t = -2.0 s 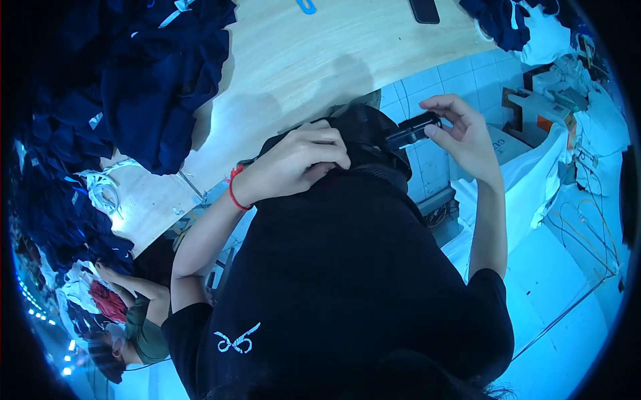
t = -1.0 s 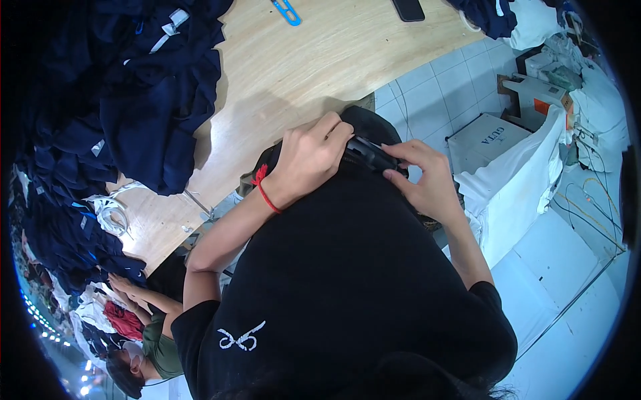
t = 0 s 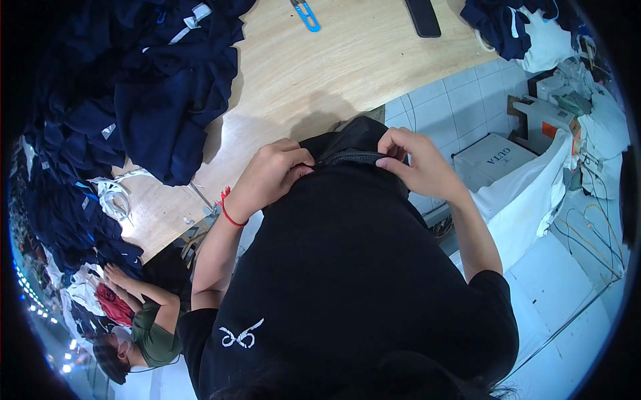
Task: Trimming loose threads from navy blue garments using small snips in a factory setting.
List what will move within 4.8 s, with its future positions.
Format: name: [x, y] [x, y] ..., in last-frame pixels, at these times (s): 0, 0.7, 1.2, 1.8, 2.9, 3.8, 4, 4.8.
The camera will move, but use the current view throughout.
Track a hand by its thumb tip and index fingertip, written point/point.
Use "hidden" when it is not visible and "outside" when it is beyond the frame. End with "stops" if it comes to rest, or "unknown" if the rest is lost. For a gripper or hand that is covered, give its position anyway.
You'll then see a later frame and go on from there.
blue thread snips: [304, 13] [304, 13] [304, 13] [304, 9] [351, 25] [343, 24] stops
navy shorts with light blue stripe: [165, 130] [165, 130] [165, 130] [134, 148] [249, 56] [221, 92] stops
left hand: [311, 168]/[312, 163] [368, 140]/[374, 135] [305, 119]/[305, 109] [115, 150]/[105, 143] [186, 90]/[168, 79] [375, 224]/[379, 217] [378, 189]/[371, 208] [293, 217]/[328, 179]
right hand: [381, 164]/[384, 152] [359, 150]/[366, 146] [430, 199]/[428, 191] [308, 21]/[301, 2] [358, 26]/[359, 17] [324, 150]/[273, 168] [361, 189]/[306, 182] [250, 73]/[207, 169]

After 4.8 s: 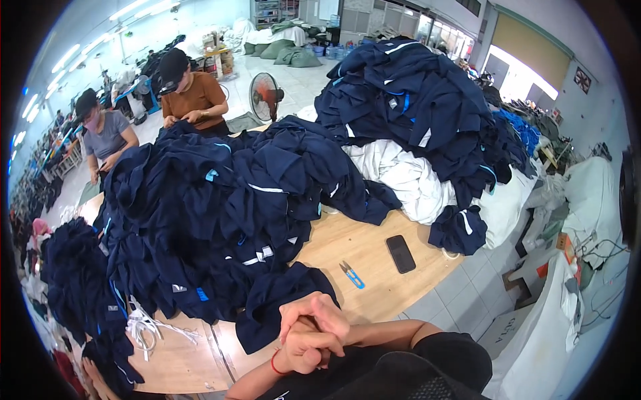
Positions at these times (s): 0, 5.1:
right hand: [318, 298]/[284, 331] [506, 228]/[500, 212]

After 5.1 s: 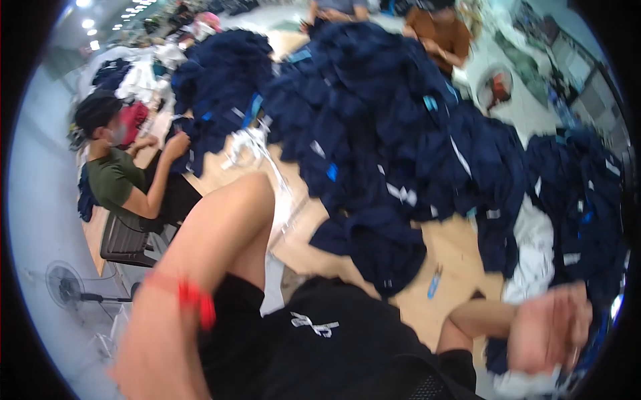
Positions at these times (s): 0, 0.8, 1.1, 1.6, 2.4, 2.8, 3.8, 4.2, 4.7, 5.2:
blue thread snips: [435, 282] [444, 269] [445, 260] [393, 261] [402, 250] [395, 244] [429, 272] [447, 261] [408, 270] [416, 269]
left hand: outside [357, 223]/[358, 208] [366, 225]/[370, 218] [357, 229]/[359, 225] [352, 224]/[353, 221] [351, 236]/[355, 228] [380, 239]/[384, 234] [381, 250]/[385, 243] [382, 254]/[386, 248] [383, 256]/[386, 249]
right hand: [551, 365]/[564, 351] [438, 272]/[446, 271] [447, 258]/[447, 252] [384, 254]/[383, 249] [387, 241]/[388, 243] [385, 240]/[388, 234] [409, 248]/[413, 238] [428, 245]/[426, 243] [394, 261]/[404, 260] [401, 256]/[410, 257]

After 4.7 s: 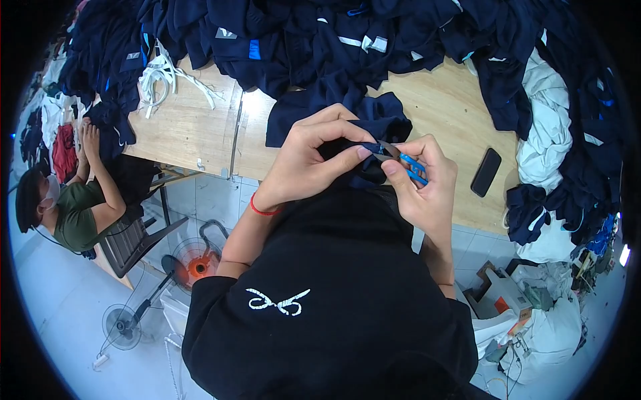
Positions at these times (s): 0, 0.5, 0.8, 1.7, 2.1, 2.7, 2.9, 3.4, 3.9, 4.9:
blue thread snips: [405, 163] [415, 161] [451, 152] [525, 149] [521, 171] [525, 175] [521, 173] [487, 154] [481, 153] [495, 177]
navy shorts with light blue stripe: [356, 135] [356, 134] [356, 126] [427, 107] [379, 132] [378, 138] [390, 141] [385, 125] [393, 115] [384, 116]
left hand: [363, 152]/[368, 143] [365, 155]/[368, 144] [332, 134]/[333, 126] [304, 45]/[335, 26] [254, 93]/[267, 100] [274, 97]/[284, 108] [328, 122]/[328, 124] [305, 89]/[312, 98] [329, 101]/[328, 123] [263, 99]/[289, 81]
right hand: [384, 160]/[398, 157] [394, 151]/[406, 150] [436, 139]/[434, 144] [518, 142]/[512, 132] [514, 163]/[505, 154] [516, 167]/[510, 164] [515, 166]/[509, 163] [471, 146]/[464, 119] [457, 162]/[463, 112] [509, 159]/[502, 149]

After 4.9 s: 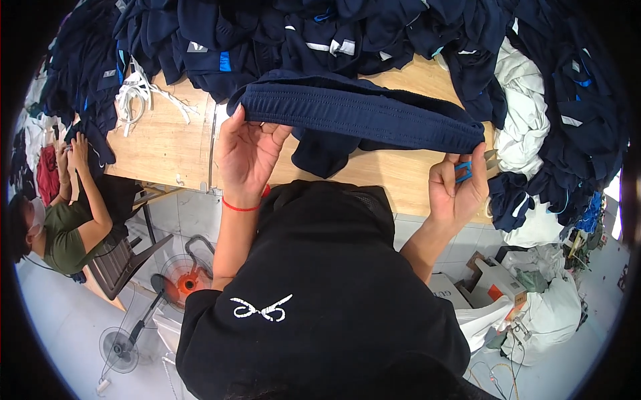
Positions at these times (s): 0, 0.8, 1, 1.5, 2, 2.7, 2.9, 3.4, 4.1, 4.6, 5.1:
blue thread snips: [470, 168] [450, 159] [453, 155] [466, 178] [512, 193] [435, 166] [441, 171] [456, 168] [480, 163] [398, 74] [419, 85]
navy shorts with light blue stripe: [351, 118] [351, 116] [351, 109] [372, 143] [392, 147] [367, 139] [369, 140] [362, 144] [373, 132] [366, 130] [365, 122]
left hand: [233, 111]/[256, 91] [289, 109]/[261, 96] [373, 154]/[379, 130] [331, 116]/[346, 102] [334, 146]/[336, 132] [326, 150]/[309, 139] [316, 147]/[309, 135] [261, 95]/[276, 95] [314, 107]/[315, 82] [333, 132]/[333, 118] [338, 108]/[330, 93]
right hand: [482, 148]/[475, 139] [432, 141]/[439, 129] [430, 138]/[443, 120] [451, 154]/[446, 156] [502, 170]/[498, 168] [422, 166]/[434, 164] [431, 167]/[437, 169] [487, 159]/[478, 151] [482, 149]/[475, 144] [385, 67]/[406, 63] [413, 83]/[414, 90]

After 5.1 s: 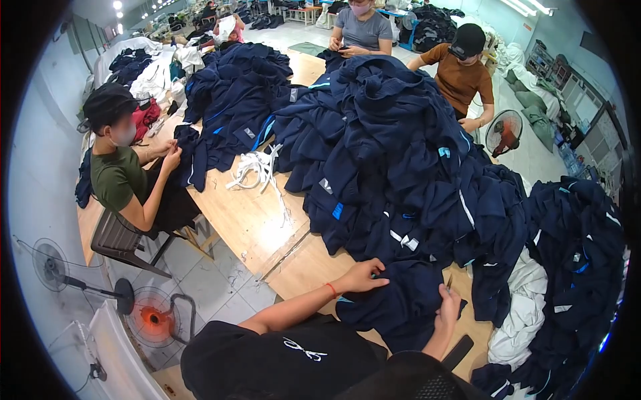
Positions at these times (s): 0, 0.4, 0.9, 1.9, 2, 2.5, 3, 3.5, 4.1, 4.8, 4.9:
blue thread snips: [448, 286] [484, 316] [478, 337] [478, 342] [461, 341] [435, 321] [421, 329] [479, 342] [463, 345] [419, 321] [415, 322]
navy shorts with light blue stripe: [401, 300] [422, 320] [422, 307] [417, 312] [394, 298] [374, 286] [383, 289] [410, 285] [397, 275] [379, 275] [378, 274]
left hand: [387, 284]/[385, 271] [405, 305]/[406, 296] [374, 271]/[371, 269] [386, 281]/[383, 281] [367, 250]/[367, 248] [414, 318]/[412, 306] [390, 304]/[404, 265] [384, 283]/[394, 238] [390, 303]/[389, 297] [359, 322]/[365, 312] [358, 318]/[363, 312]
right hand: [445, 283]/[443, 289] [481, 307]/[482, 299] [467, 324]/[474, 311] [476, 328]/[475, 318] [469, 331]/[455, 329] [425, 313]/[424, 313] [405, 324]/[415, 310] [461, 333]/[467, 331] [457, 337]/[457, 333] [406, 317]/[414, 310] [402, 319]/[411, 311]

